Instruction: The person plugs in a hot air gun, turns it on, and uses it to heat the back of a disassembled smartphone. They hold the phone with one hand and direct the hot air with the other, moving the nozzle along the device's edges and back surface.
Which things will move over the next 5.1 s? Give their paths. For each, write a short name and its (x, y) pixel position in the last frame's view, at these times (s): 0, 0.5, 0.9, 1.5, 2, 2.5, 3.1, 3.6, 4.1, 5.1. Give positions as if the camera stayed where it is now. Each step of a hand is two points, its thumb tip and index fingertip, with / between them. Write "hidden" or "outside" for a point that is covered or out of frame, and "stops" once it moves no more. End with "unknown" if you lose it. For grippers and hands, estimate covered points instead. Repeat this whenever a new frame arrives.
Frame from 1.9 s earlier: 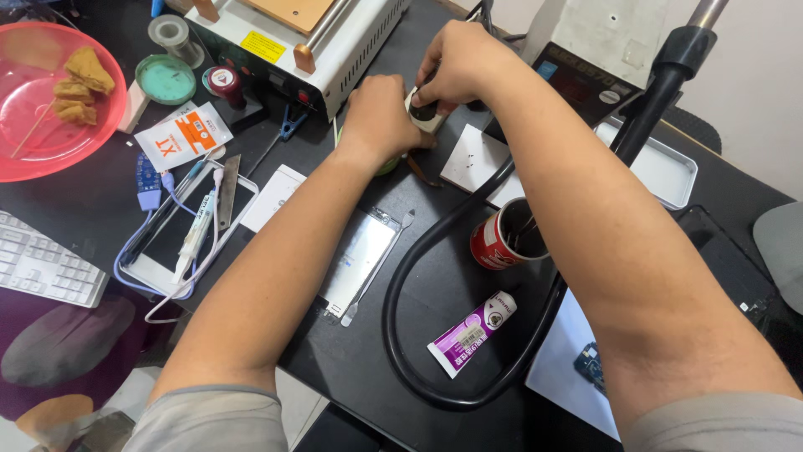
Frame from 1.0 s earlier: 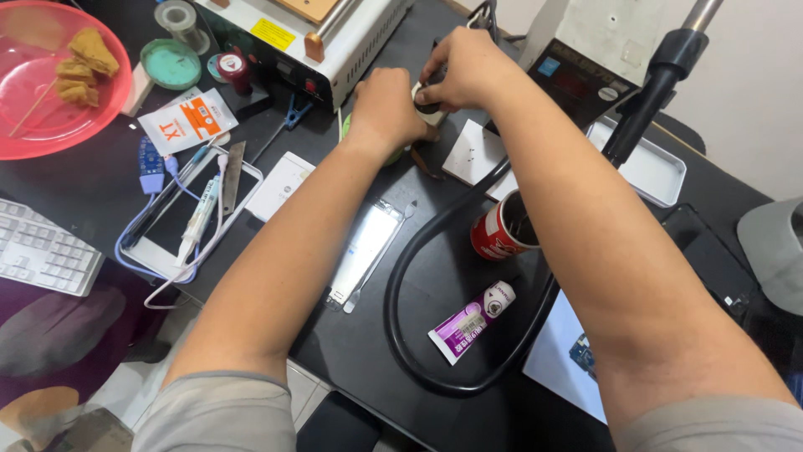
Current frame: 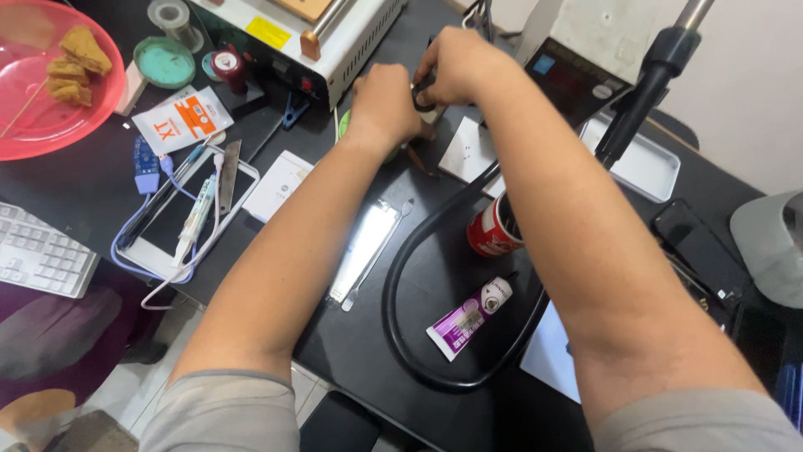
cream power strip: (430, 110) (431, 110) (429, 115) (431, 113) (422, 105) (407, 131) (403, 123) (420, 113) (439, 101) (414, 100)
black power plug: (424, 95) (427, 95) (423, 100) (425, 97) (422, 107) (423, 129) (419, 129) (424, 109) stops
left hand: (430, 135)/(406, 97) (433, 132)/(408, 98) (431, 128)/(409, 102) (433, 126)/(411, 103) (430, 144)/(406, 104) (427, 112)/(425, 91) (417, 122)/(412, 103) (437, 150)/(417, 92) (427, 136)/(417, 87) (492, 173)/(539, 162)
right hand: (428, 103)/(424, 80) (433, 102)/(427, 82) (426, 103)/(424, 85) (429, 103)/(421, 84) (416, 88)/(443, 62) (514, 109)/(532, 118) (550, 149)/(568, 154) (492, 139)/(487, 101) (526, 132)/(543, 124) outside

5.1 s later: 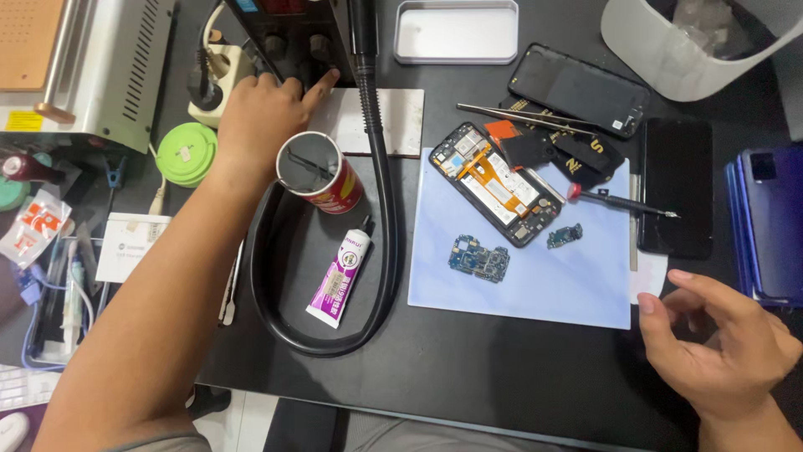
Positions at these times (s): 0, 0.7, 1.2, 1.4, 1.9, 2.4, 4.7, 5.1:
left hand: (297, 110)/(332, 66) (286, 113)/(310, 74) (270, 128)/(297, 85) (278, 111)/(302, 78) (298, 101)/(319, 73) (273, 91)/(281, 78) (221, 123)/(185, 79) (216, 136)/(170, 39)
right hand: (648, 297)/(684, 268) (547, 270)/(552, 235) (469, 222)/(470, 194) (476, 219)/(478, 192) (483, 215)/(485, 182) (490, 207)/(491, 173) unknown

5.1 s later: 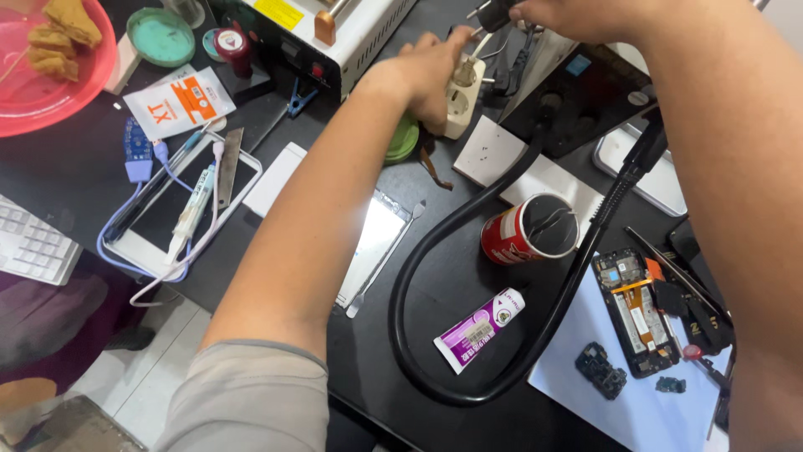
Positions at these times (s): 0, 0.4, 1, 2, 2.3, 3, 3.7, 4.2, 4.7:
cream power strip: (462, 95) (466, 86) (471, 83) (465, 63) (463, 58) (460, 56) (487, 85) (494, 98) (494, 98)
black power plug: hidden (481, 44) (480, 63) (472, 44) (471, 41) (467, 40) (493, 71) stops
left hand: (435, 135)/(467, 40) (475, 122)/(448, 44) (467, 108)/(445, 24) (445, 73)/(436, 34) (442, 69)/(432, 30) (443, 65)/(430, 18) (471, 105)/(457, 80) (509, 150)/(555, 151) (511, 157)/(559, 155)

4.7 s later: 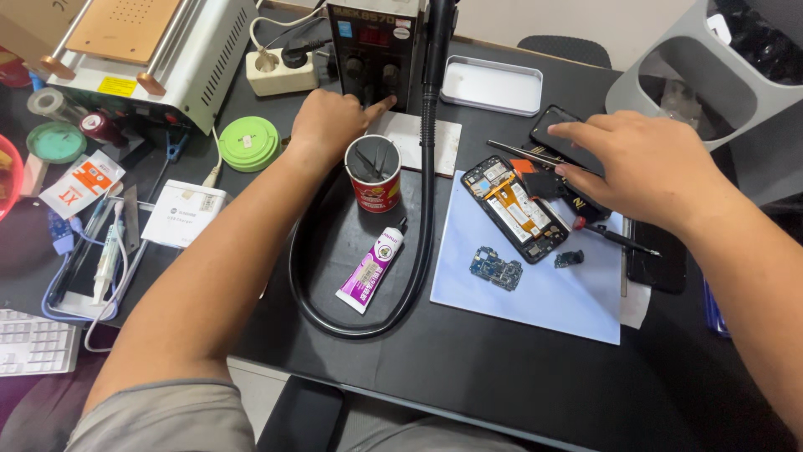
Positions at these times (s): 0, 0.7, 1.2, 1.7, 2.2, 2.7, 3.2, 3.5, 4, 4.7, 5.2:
black power plug: (295, 55) (295, 55) (295, 55) (295, 55) (295, 55) (295, 55) (295, 55) (298, 55) (287, 53) (278, 28) (260, 29)
left hand: (356, 115)/(395, 95) (360, 111)/(395, 84) (274, 85)/(283, 56) (287, 95)/(289, 61) (283, 72)/(291, 35) (283, 84)/(299, 36) (278, 83)/(295, 42) (280, 79)/(286, 54) (291, 92)/(289, 87) (290, 92)/(291, 89) (265, 96)/(272, 99)
right hand: (563, 172)/(558, 130) (560, 188)/(550, 147) (580, 191)/(574, 146) (596, 177)/(591, 135) (595, 124)/(583, 80) (375, 68)/(352, 42) (317, 48)/(299, 25) (327, 61)/(325, 31) (316, 69)/(303, 48) (305, 40)/(287, 9) (304, 53)/(281, 27)

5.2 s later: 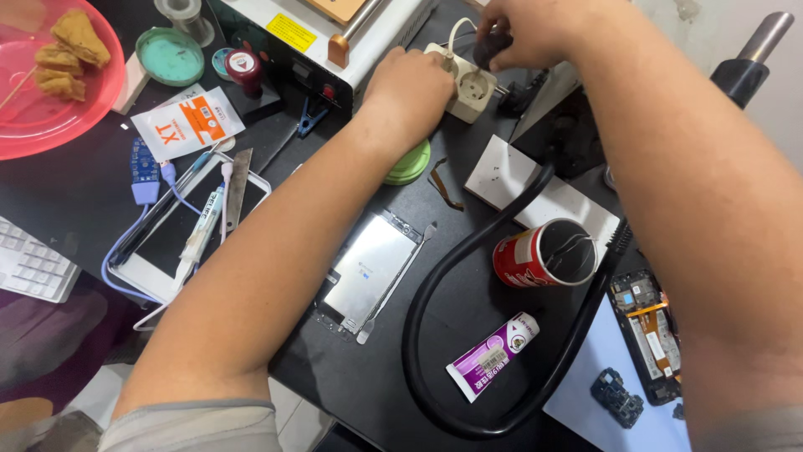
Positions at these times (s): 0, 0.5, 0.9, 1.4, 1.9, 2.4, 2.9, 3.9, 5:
cream power strip: (460, 84) (484, 81) (480, 79) (486, 83) (481, 89) (480, 92) (474, 93) (477, 100) (483, 93)
black power plug: (492, 44) (566, 33) (501, 10) (489, 53) stops
black power plug: (514, 100) (514, 100) (514, 100) (514, 100) (514, 100) (514, 100) (514, 83) (513, 46) (498, 80)
left hand: (431, 96)/(433, 99) (448, 92)/(455, 88) (451, 94)/(467, 88) (451, 99)/(467, 92) (453, 94)/(468, 88) (452, 98)/(464, 92) (442, 101)/(459, 92) (458, 79)/(466, 85) (469, 95)/(459, 83)
right hand: (498, 75)/(487, 33) (576, 53)/(549, 25) (502, 29)/(515, 15) (529, 100)/(545, 71) (533, 99)/(536, 79) (568, 144)/(582, 116) (530, 95)/(531, 87) (527, 62)/(515, 31) (507, 90)/(511, 67)

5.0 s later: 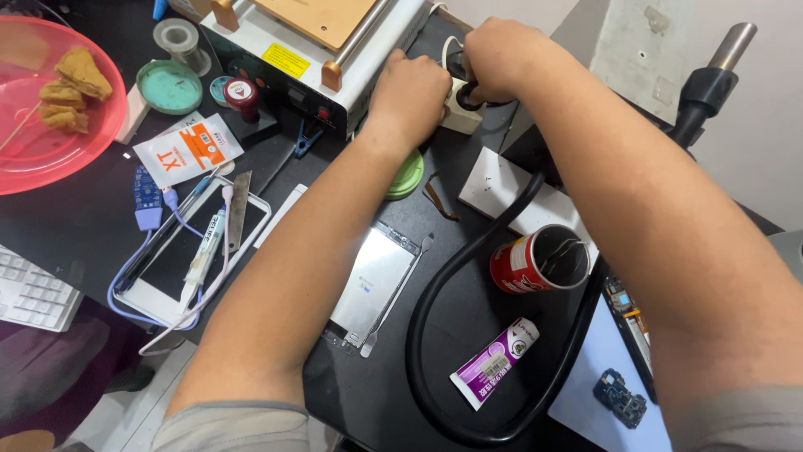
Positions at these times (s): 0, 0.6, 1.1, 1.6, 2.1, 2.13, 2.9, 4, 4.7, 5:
left hand: (443, 110)/(434, 99) (428, 91)/(427, 98) (425, 89)/(425, 96) (426, 90)/(426, 98) (508, 191)/(527, 183) (510, 196)/(534, 191) (513, 193)/(549, 196) (518, 192)/(554, 182) (441, 130)/(451, 90) (449, 124)/(441, 98)
right hand: (478, 104)/(480, 83) (471, 107)/(471, 86) (467, 106)/(470, 81) (545, 53)/(582, 54) (767, 364)/outside (766, 382)/outside outside (719, 430)/outside (483, 121)/(484, 84) (474, 117)/(469, 98)

